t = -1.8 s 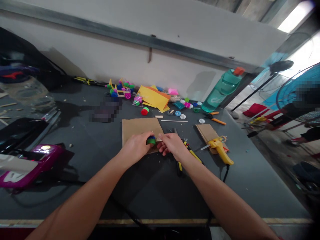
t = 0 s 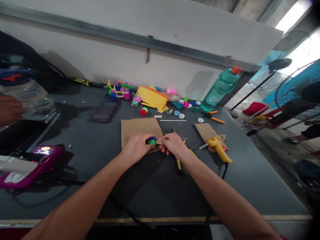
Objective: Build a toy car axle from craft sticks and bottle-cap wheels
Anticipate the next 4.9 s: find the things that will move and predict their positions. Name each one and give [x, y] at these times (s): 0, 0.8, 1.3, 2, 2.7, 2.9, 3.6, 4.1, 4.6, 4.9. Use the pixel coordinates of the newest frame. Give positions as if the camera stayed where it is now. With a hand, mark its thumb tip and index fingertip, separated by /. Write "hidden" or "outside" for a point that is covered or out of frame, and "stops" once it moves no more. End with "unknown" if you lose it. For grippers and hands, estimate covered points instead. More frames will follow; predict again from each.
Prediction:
yellow hot glue gun: [217, 146] [217, 146] [221, 143] [227, 139] [174, 140] stops
left hand: [153, 144]/[156, 139] [158, 141]/[156, 135] [154, 141]/[154, 133] stops
right hand: [160, 140]/[161, 144] [168, 125]/[164, 133] [196, 124]/[197, 125] [223, 145]/[224, 144] [174, 139]/[170, 149] stops

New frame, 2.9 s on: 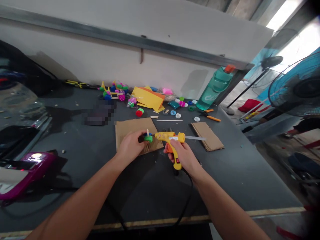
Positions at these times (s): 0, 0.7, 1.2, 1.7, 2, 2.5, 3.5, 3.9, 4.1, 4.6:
blue and green bottle-cap wheel with craft sticks: [149, 137] [149, 139] [149, 139] [149, 139] [149, 139] [149, 139] [143, 132] [144, 132] [145, 134] [151, 138]
yellow hot glue gun: [170, 141] [169, 141] [170, 141] [170, 141] [170, 141] [170, 142] [215, 139] [208, 138] [205, 138] [206, 140]
left hand: [148, 140]/[149, 133] [148, 141]/[150, 134] [148, 141]/[150, 134] [148, 141]/[149, 134] [147, 141]/[148, 133] [146, 141]/[148, 134] [145, 135]/[144, 128] [146, 136]/[145, 129] [147, 137]/[146, 129] [152, 142]/[152, 134]
right hand: [169, 140]/[166, 150] [168, 141]/[166, 151] [168, 140]/[166, 151] [169, 141]/[166, 151] [169, 141]/[166, 152] [169, 141]/[166, 151] [215, 145]/[219, 141] unknown

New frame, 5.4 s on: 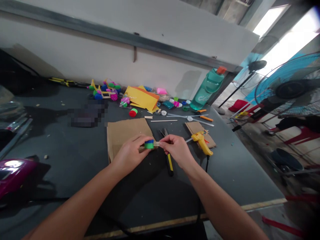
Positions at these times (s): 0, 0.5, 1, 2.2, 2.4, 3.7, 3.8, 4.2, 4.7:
blue and green bottle-cap wheel with craft sticks: [150, 145] [150, 146] [149, 147] [150, 145] [149, 146] [131, 133] [131, 134] [131, 134] [134, 134]
left hand: [151, 147]/[154, 141] [148, 149]/[154, 143] [148, 150]/[154, 143] [147, 149]/[154, 142] [148, 149]/[153, 143] [131, 136]/[132, 129] [131, 137]/[131, 130] [131, 137]/[132, 129] [134, 137]/[133, 130]
right hand: [159, 143]/[161, 144] [159, 146]/[159, 147] [158, 146]/[159, 147] [157, 144]/[159, 149] [158, 144]/[159, 150] [168, 137]/[164, 137] [168, 137]/[164, 137] [168, 138]/[164, 138] [168, 133]/[165, 131]

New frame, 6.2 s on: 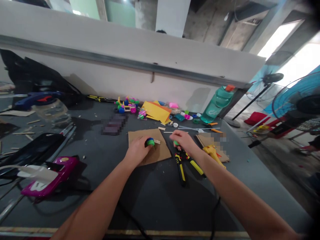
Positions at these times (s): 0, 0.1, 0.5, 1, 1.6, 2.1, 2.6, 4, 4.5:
red and green bottle-cap wheel: [176, 143] [169, 140] [163, 142] [165, 140] hidden hidden hidden [162, 144] [162, 145]
right hand: [172, 137]/[171, 139] [163, 142]/[163, 139] [158, 143]/[158, 143] [158, 143]/[158, 142] [157, 144]/[158, 143] [157, 143]/[158, 143] [155, 142]/[157, 141] [156, 141]/[158, 143] [155, 137]/[159, 143]

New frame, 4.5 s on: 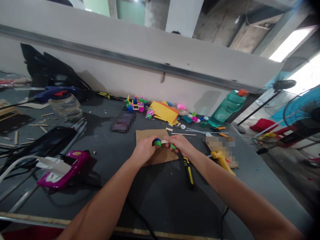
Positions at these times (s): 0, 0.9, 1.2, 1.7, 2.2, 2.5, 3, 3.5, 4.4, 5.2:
red and green bottle-cap wheel: [173, 146] [171, 143] [170, 144] [169, 144] [172, 145] [168, 145] [167, 146] [166, 146] [166, 145] [171, 144]
left hand: [158, 146]/[160, 138] [155, 146]/[158, 141] [155, 146]/[157, 141] [155, 146]/[157, 141] [155, 146]/[158, 141] [155, 146]/[158, 142] [156, 146]/[159, 143] [157, 147]/[158, 141] [158, 146]/[160, 143] [160, 146]/[161, 145]
right hand: [164, 137]/[167, 144] [172, 149]/[167, 137] [172, 149]/[167, 138] [171, 149]/[166, 138] [171, 148]/[166, 144] [163, 149]/[162, 145] stops

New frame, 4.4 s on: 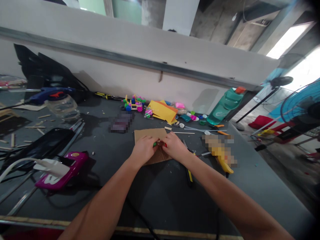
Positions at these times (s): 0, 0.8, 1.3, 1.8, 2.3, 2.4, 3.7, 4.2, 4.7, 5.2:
right hand: [163, 145]/[160, 144] [162, 147]/[163, 142] [170, 148]/[165, 139] [168, 148]/[164, 142] [167, 149]/[164, 143] [167, 149]/[163, 143] [163, 145]/[161, 145] [165, 148]/[161, 140] stops

